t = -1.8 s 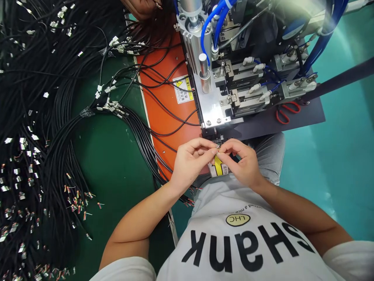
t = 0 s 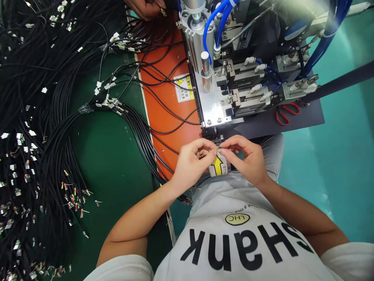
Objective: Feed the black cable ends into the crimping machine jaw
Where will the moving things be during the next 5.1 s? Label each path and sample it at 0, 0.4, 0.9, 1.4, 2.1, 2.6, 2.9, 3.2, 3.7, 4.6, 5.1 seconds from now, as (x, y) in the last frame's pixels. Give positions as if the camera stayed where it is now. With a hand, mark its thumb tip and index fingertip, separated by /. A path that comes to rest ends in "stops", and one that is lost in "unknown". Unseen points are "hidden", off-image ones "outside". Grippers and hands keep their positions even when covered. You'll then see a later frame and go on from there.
black cable with stripped wire ends: (159, 140) (162, 141) (163, 142) (163, 141) (168, 140) stops
left hand: (220, 151)/(217, 153) (223, 152)/(218, 154) (223, 150)/(218, 154) (224, 150)/(219, 153) (221, 147)/(223, 143) (224, 148)/(221, 150) stops
right hand: (223, 151)/(222, 150) (225, 151)/(224, 154) (225, 152)/(220, 149) (222, 149)/(222, 152) (228, 140)/(228, 143) (228, 145)/(226, 148) (226, 147)/(225, 148) stops

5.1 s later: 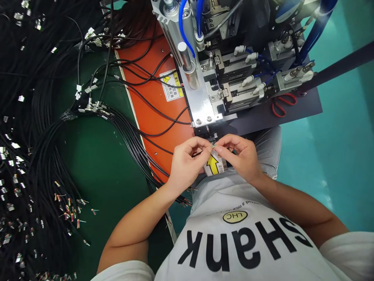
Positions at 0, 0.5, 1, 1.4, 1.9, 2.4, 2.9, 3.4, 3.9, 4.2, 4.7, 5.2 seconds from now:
left hand: (215, 147)/(212, 150) (217, 148)/(213, 151) (206, 145)/(209, 143) (202, 141)/(209, 136) stops
right hand: (216, 148)/(216, 149) (218, 146)/(215, 146) (220, 135)/(221, 139) (217, 132)/(219, 135) (217, 131)/(219, 134) (218, 131)/(219, 134) (217, 131)/(220, 134) (219, 133)/(220, 135) (216, 129)/(217, 131) stops

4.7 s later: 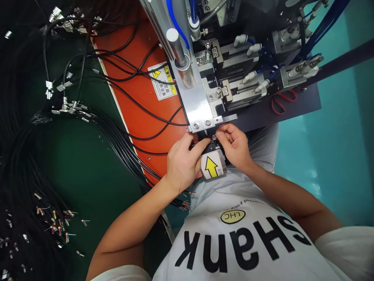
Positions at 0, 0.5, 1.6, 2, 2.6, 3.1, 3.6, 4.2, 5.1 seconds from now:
black cable with stripped wire ends: hidden hidden hidden hidden hidden hidden (129, 184) (128, 161) (132, 159)
left hand: (200, 149)/(209, 140) (201, 149)/(208, 140) (201, 148)/(208, 141) (199, 150)/(206, 141) (187, 163)/(196, 145) (184, 166)/(194, 148) (163, 200)/(173, 198) (202, 186)/(207, 177) (218, 177)/(220, 172)
right hand: (216, 132)/(218, 134) (216, 132)/(217, 134) (218, 133)/(219, 135) (225, 138)/(221, 136) (217, 135)/(221, 139) (233, 140)/(227, 143) (241, 148)/(238, 148) (250, 150)/(245, 151) (227, 171)/(223, 170)

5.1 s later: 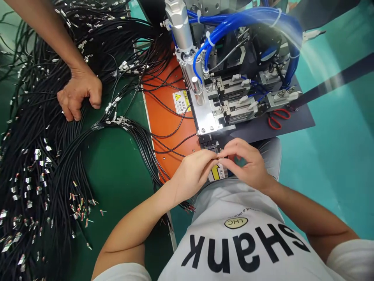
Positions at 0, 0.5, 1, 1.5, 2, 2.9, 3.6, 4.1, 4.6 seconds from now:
left hand: (216, 163)/(219, 162) (214, 158)/(218, 156) (214, 159)/(215, 156) (216, 151)/(217, 153) (214, 154)/(213, 154) stops
right hand: (223, 159)/(220, 157) (223, 151)/(224, 153) (221, 153)/(223, 154) (216, 156)/(218, 161) (215, 156)/(216, 160) (214, 156)/(215, 158) (215, 155)/(216, 155) stops

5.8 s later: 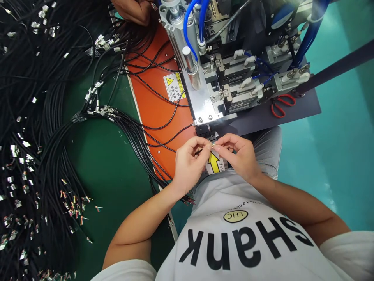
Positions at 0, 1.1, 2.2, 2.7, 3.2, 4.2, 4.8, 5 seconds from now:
left hand: (214, 145)/(211, 149) (211, 146)/(211, 142) (205, 141)/(212, 133) (207, 142)/(213, 134) (208, 141)/(214, 133) (207, 142)/(212, 133) stops
right hand: (214, 147)/(216, 148) (220, 139)/(222, 142) (218, 129)/(221, 133) (219, 130)/(221, 133) (220, 129)/(221, 132) (219, 128)/(221, 132) (222, 134)/(221, 136) (220, 131)/(222, 135)

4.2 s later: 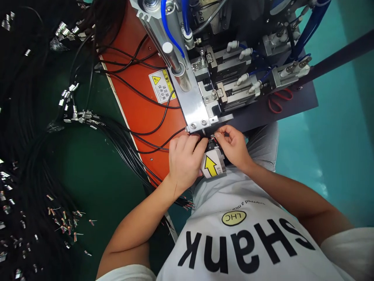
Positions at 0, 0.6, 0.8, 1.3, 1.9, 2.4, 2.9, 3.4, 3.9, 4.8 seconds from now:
black cable with stripped wire ends: (149, 144) (150, 145) (150, 145) (149, 145) (144, 112) stops
black cable with stripped wire ends: hidden hidden hidden hidden hidden (128, 172) (128, 177) (134, 161) (138, 150) (137, 155)
left hand: (203, 149)/(208, 139) (203, 152)/(208, 140) (202, 151)/(209, 139) (195, 155)/(201, 143) (185, 162)/(192, 144) (154, 179)/(163, 175) (199, 180)/(207, 173) (204, 176)/(208, 169) (212, 169)/(216, 163) (207, 165)/(210, 157)
right hand: (215, 132)/(217, 136) (218, 140)/(217, 142) (216, 136)/(218, 140) (218, 133)/(218, 137) (226, 137)/(224, 141) (240, 139)/(238, 142) (238, 144)/(237, 148) (215, 173)/(210, 168) (222, 167)/(220, 169) (214, 162)/(215, 163)

